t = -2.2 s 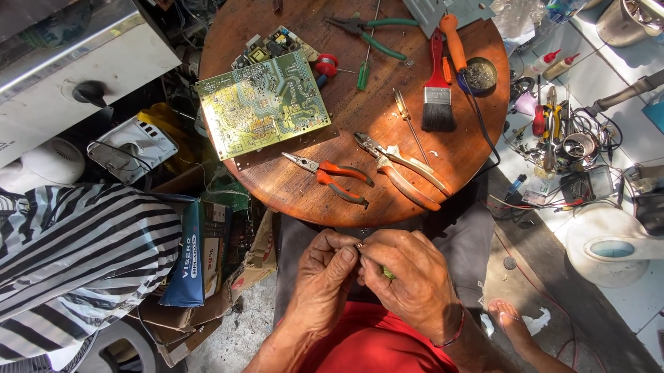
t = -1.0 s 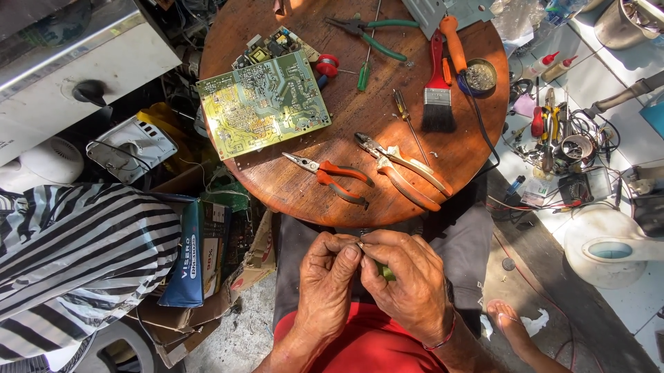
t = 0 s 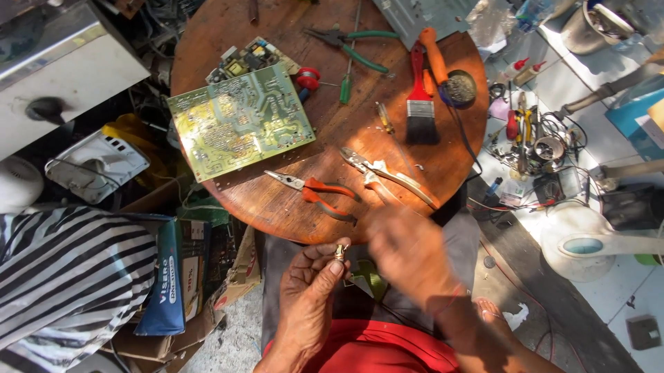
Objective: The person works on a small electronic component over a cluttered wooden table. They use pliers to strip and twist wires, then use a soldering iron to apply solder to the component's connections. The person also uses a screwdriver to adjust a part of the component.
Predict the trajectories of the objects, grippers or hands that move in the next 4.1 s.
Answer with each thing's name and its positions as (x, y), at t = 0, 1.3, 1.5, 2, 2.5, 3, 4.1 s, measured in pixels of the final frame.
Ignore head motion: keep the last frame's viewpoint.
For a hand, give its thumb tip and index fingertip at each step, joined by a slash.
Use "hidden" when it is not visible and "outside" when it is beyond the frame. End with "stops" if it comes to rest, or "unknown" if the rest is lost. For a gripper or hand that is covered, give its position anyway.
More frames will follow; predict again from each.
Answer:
small copper-wound transformer: (340, 253) (329, 246) (330, 246) (333, 252) (339, 253) (345, 270) (352, 275)
yellow and black handled screwdriver: (392, 133) (392, 133) (392, 133) (400, 120) (488, 189) (487, 313) (480, 337)
left hand: (341, 265)/(335, 248) (323, 256)/(326, 238) (330, 259)/(328, 236) (344, 265)/(332, 242) (351, 267)/(336, 242) (358, 282)/(345, 259) (366, 287)/(356, 264)
right hand: (381, 223)/(376, 218) (366, 237)/(362, 231) (422, 172)/(423, 169) (411, 143)/(421, 147) (450, 263)/(460, 201) (411, 301)/(398, 281) (418, 308)/(420, 301)

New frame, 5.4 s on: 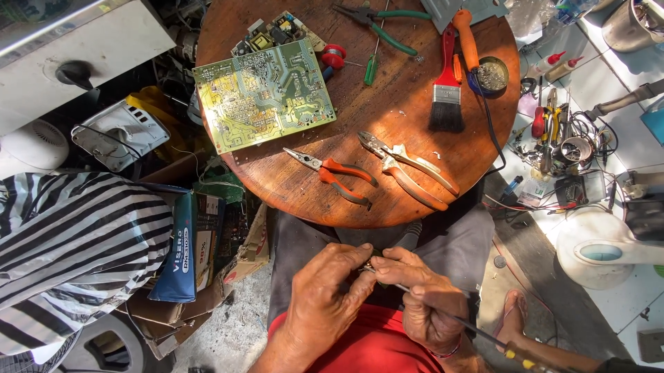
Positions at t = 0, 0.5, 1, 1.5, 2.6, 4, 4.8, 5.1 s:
small copper-wound transformer: (367, 265) (349, 240) (355, 238) (368, 260) (366, 259) (369, 257) (372, 264) (368, 270)
yellow and black handled screwdriver: (477, 331) (499, 142) (432, 127) stops
left hand: (376, 271)/(370, 249) (360, 253)/(352, 230) (361, 245)/(343, 234) (373, 262)/(365, 264) (360, 270)/(362, 256) (363, 273)/(356, 270) (361, 276)/(359, 274) (364, 282)/(350, 279)
right hand: (412, 296)/(413, 294) (460, 189)/(465, 168) (390, 223)/(390, 189) (370, 259)/(373, 250) (370, 279)/(374, 257) (376, 277)/(380, 240) (398, 296)/(392, 297) (383, 296)/(383, 291)

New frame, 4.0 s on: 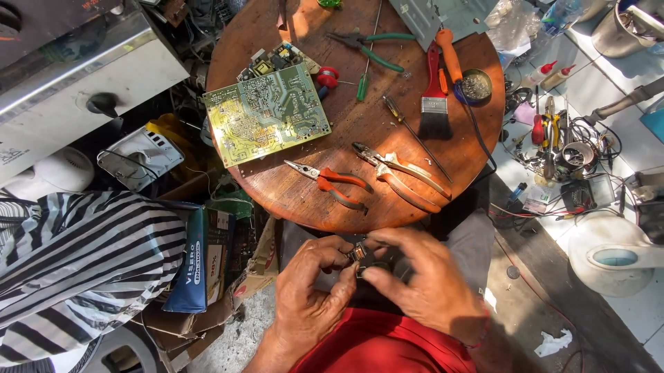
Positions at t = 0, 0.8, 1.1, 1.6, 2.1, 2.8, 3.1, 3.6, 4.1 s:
small copper-wound transformer: (359, 254) (361, 259) (356, 263) (361, 254) (353, 252) (353, 206) (350, 189) (371, 177) (370, 186)
left hand: (352, 266)/(346, 264) (351, 270)/(349, 269) (353, 275)/(339, 272) (352, 267)/(346, 267) (349, 266)/(342, 267) (343, 220)/(337, 216) (345, 205)/(342, 198) (363, 192)/(361, 192) (365, 198)/(359, 198)
right hand: (368, 274)/(371, 239) (386, 289)/(383, 291) (378, 294)/(379, 291) (365, 275)/(355, 249) (372, 285)/(377, 291) (407, 212)/(400, 173) (361, 210)/(360, 209) (410, 186)/(407, 189) (457, 223)/(438, 197)

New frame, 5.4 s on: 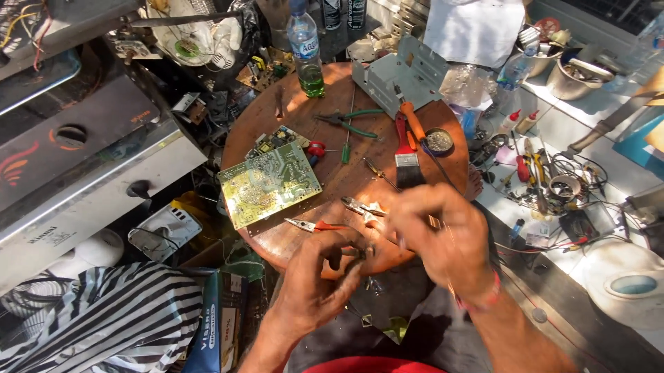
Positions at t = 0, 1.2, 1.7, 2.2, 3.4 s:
small copper-wound transformer: (364, 252) (328, 226) (271, 198) (335, 225) (357, 260)
left hand: (354, 261)/(346, 238) (324, 238)/(303, 221) (267, 200)/(251, 198) (335, 236)/(326, 224) (351, 273)/(340, 263)
right hand: (393, 226)/(400, 226) (384, 318)/(390, 322) (479, 319)/(457, 326) (597, 268)/(584, 235) (381, 283)/(364, 277)

